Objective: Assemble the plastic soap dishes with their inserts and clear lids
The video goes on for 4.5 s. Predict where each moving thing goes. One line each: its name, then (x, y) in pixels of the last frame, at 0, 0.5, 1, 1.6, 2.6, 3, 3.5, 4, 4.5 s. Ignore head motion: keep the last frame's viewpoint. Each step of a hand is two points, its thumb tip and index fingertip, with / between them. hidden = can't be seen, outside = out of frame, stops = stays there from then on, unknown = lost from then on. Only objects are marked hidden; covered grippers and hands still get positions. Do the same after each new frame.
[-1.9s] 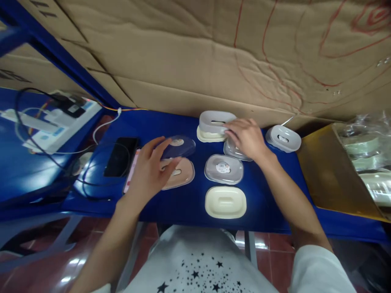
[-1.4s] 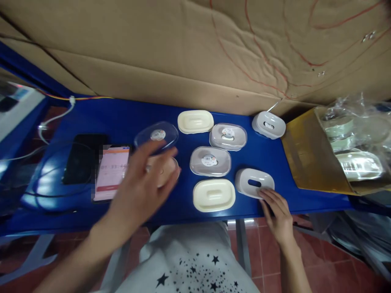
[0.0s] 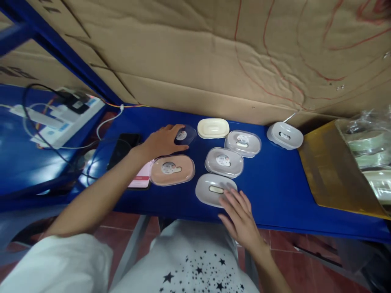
clear soap dish lid: (183, 136) (188, 135) (220, 189) (245, 189) (257, 185) (222, 194) (228, 193) (207, 177) (205, 170)
grey slotted soap dish insert: (216, 190) (216, 190) (221, 192) (220, 192) (218, 191) (220, 197) (227, 195) (207, 179) (205, 172)
clear soap dish lid: (224, 162) (224, 162) (224, 162) (224, 162) (224, 162) (224, 162) (224, 162) (218, 151) (226, 143)
grey slotted soap dish insert: (224, 164) (224, 164) (224, 164) (224, 164) (224, 164) (224, 164) (224, 164) (218, 154) (226, 145)
left hand: (185, 144)/(182, 125) (194, 145)/(192, 127) (211, 205)/(228, 190) (209, 206)/(222, 191) (210, 207)/(211, 181) (212, 212)/(216, 188) (190, 196)/(195, 184) (202, 193)/(208, 177) (199, 182)/(205, 170)
right hand: (222, 213)/(218, 198) (225, 209)/(223, 193) (226, 212)/(236, 194) (261, 207)/(261, 195) (254, 200)/(261, 178) (222, 209)/(225, 188) (228, 207)/(232, 187) (218, 159)/(211, 147) (215, 133)/(211, 121)

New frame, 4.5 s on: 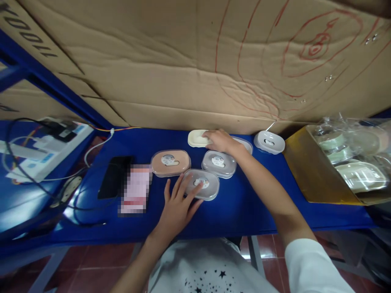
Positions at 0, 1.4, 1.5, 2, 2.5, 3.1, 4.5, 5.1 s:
clear soap dish lid: (202, 184) (193, 169) stops
grey slotted soap dish insert: (202, 186) (193, 171) stops
cream soap dish base: (201, 138) (253, 176) (254, 176) (220, 200) (214, 200) hidden hidden hidden
grey slotted soap dish insert: (270, 142) (272, 146) (273, 146) (271, 151) (262, 162) (208, 200) (206, 195) (203, 197)
clear soap dish lid: hidden (263, 159) (263, 159) (252, 178) (251, 191) (251, 191) (247, 188) (205, 197)
left hand: (197, 197)/(202, 184) (246, 212)/(258, 199) (250, 209)/(258, 195) (216, 220)/(226, 212) (212, 216)/(213, 195) (204, 222)/(204, 199) (200, 219)/(206, 194) (210, 224)/(209, 196)
right hand: (207, 147)/(202, 137) (279, 153)/(277, 151) (275, 153)/(274, 149) (255, 185)/(253, 170) (268, 181)/(265, 172) (227, 217)/(214, 213) (251, 204)/(250, 180) (214, 222)/(211, 194)

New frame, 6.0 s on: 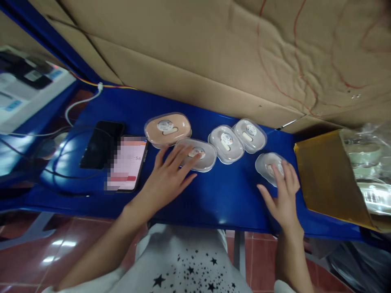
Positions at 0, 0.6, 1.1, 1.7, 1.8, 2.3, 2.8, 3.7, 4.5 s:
clear soap dish lid: (197, 155) (208, 147) (212, 154) stops
grey slotted soap dish insert: (197, 157) (210, 185) (210, 185) (210, 185) (210, 185) (210, 185) (208, 186) (197, 127) (197, 127)
cream soap dish base: hidden hidden hidden hidden hidden hidden hidden (217, 214) (218, 182)
grey slotted soap dish insert: (272, 169) (340, 181) (340, 181) (340, 181) (340, 181) (340, 181) (340, 181) (340, 181) (290, 177)
clear soap dish lid: (272, 168) (342, 178) (342, 178) (342, 178) (342, 178) (342, 178) (342, 178) (342, 178) (292, 174)
clear soap dish lid: (225, 142) (227, 136) (216, 118) stops
grey slotted soap dish insert: (225, 145) (225, 145) (225, 145) (225, 145) (225, 145) (228, 136) (228, 135) (273, 130) (287, 135)
clear soap dish lid: (250, 133) (250, 133) (261, 134) (293, 139) (293, 139) (293, 139) (293, 139) hidden hidden
grey slotted soap dish insert: (250, 136) (250, 136) (250, 136) (255, 135) (254, 134) (264, 136) stops
clear soap dish lid: (167, 128) (167, 128) (167, 120) (166, 107) stops
pink slotted soap dish insert: (168, 130) (168, 130) (168, 130) (182, 125) (181, 125) (187, 122) stops
left hand: (193, 171)/(200, 156) (207, 158)/(209, 143) unknown
right hand: (259, 184)/(274, 164) (233, 141)/(232, 126) (260, 136)/(259, 124) (248, 146)/(248, 137) (249, 146)/(248, 135) (229, 142)/(228, 134) (228, 150)/(222, 136) (291, 139)/(277, 129) (268, 183)/(277, 172)

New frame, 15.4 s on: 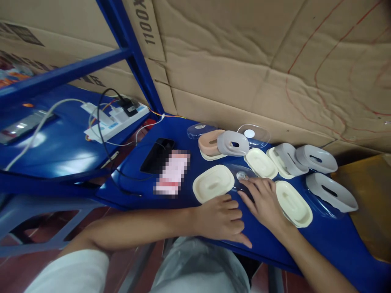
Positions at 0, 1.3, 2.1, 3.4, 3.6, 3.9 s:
clear soap dish lid: (243, 177) (259, 188) (259, 188) (259, 188) (259, 188) (257, 180)
grey slotted soap dish insert: (233, 143) (233, 143) (238, 144) (221, 202) (225, 199) (228, 198)
cream soap dish base: (213, 184) (234, 174) (241, 187) hidden hidden hidden
cream soap dish base: (261, 164) (262, 163) (271, 166) stops
left hand: (252, 249)/(232, 226) (223, 190)/(243, 194) (228, 157)/(235, 152) (207, 214)/(212, 203) (216, 176)/(221, 165) (222, 211)/(227, 193)
right hand: (240, 192)/(238, 180) (265, 184)/(255, 172) (246, 198)/(241, 193) (232, 218)/(223, 207) (236, 216)/(228, 202) (256, 191)/(252, 176)

